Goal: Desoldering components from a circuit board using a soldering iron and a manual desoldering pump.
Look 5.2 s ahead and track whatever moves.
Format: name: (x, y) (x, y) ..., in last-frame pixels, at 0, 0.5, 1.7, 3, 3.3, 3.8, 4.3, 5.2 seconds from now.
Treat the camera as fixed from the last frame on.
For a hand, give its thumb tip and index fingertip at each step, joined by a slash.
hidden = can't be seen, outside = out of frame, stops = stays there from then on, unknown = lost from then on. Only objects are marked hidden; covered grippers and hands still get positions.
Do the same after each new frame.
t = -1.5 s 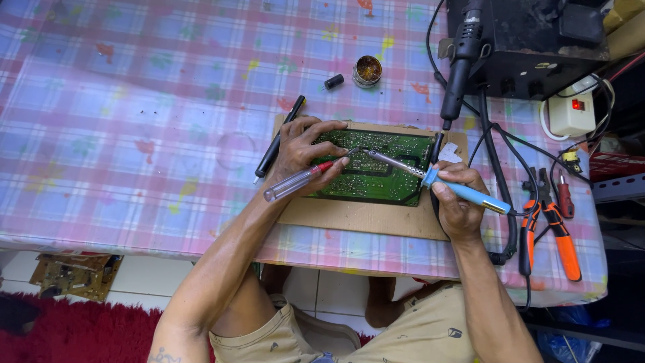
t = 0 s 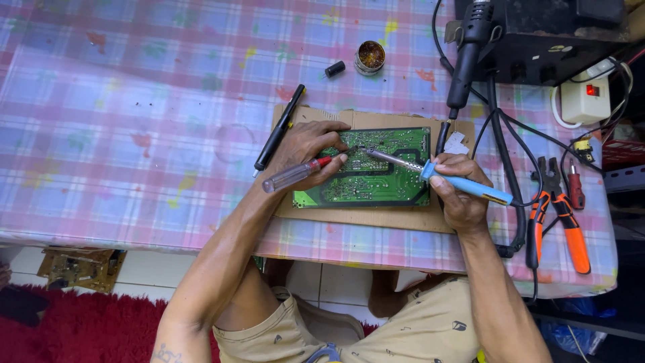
blue soldering iron: (436, 174) (438, 175) (444, 174) stops
right hand: (435, 174)/(439, 171) (437, 176)/(442, 172) (440, 176)/(448, 172) (442, 174)/(448, 170) (444, 174)/(451, 170) (450, 172)/(456, 168) (445, 173)/(452, 171) (445, 175)/(452, 173)

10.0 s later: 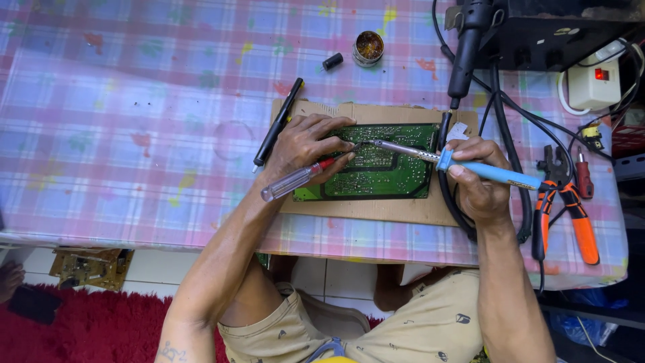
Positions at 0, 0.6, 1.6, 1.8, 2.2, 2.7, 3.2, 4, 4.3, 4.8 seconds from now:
blue soldering iron: (453, 163) (454, 150) (454, 155) (457, 157) (461, 160) (453, 160) (455, 164) (452, 162) (451, 163) (455, 158)
right hand: (450, 164)/(457, 158) (460, 148)/(463, 142) (457, 155)/(460, 148) (461, 155)/(464, 147) (461, 157)/(469, 152) (452, 158)/(460, 154) (452, 163)/(461, 160) (451, 159)/(460, 155) (447, 161)/(455, 156) (453, 158)/(461, 153)

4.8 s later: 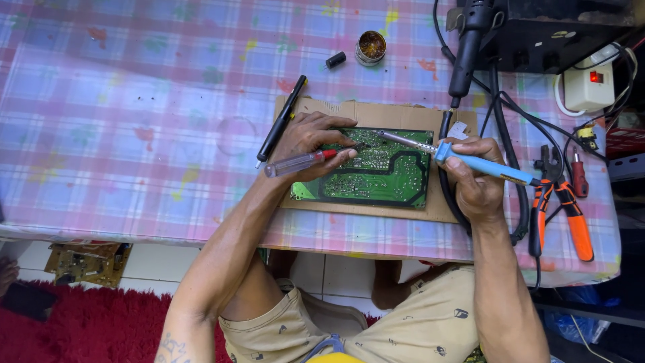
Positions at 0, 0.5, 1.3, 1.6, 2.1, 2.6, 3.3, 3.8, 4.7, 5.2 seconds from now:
right hand: (451, 156)/(458, 151) (456, 152)/(463, 147) (448, 160)/(454, 157) (446, 162)/(453, 159) (448, 162)/(454, 158) (442, 163)/(449, 159) (440, 164)/(447, 159) (439, 165)/(445, 160) (441, 161)/(448, 157) (447, 160)/(454, 157)

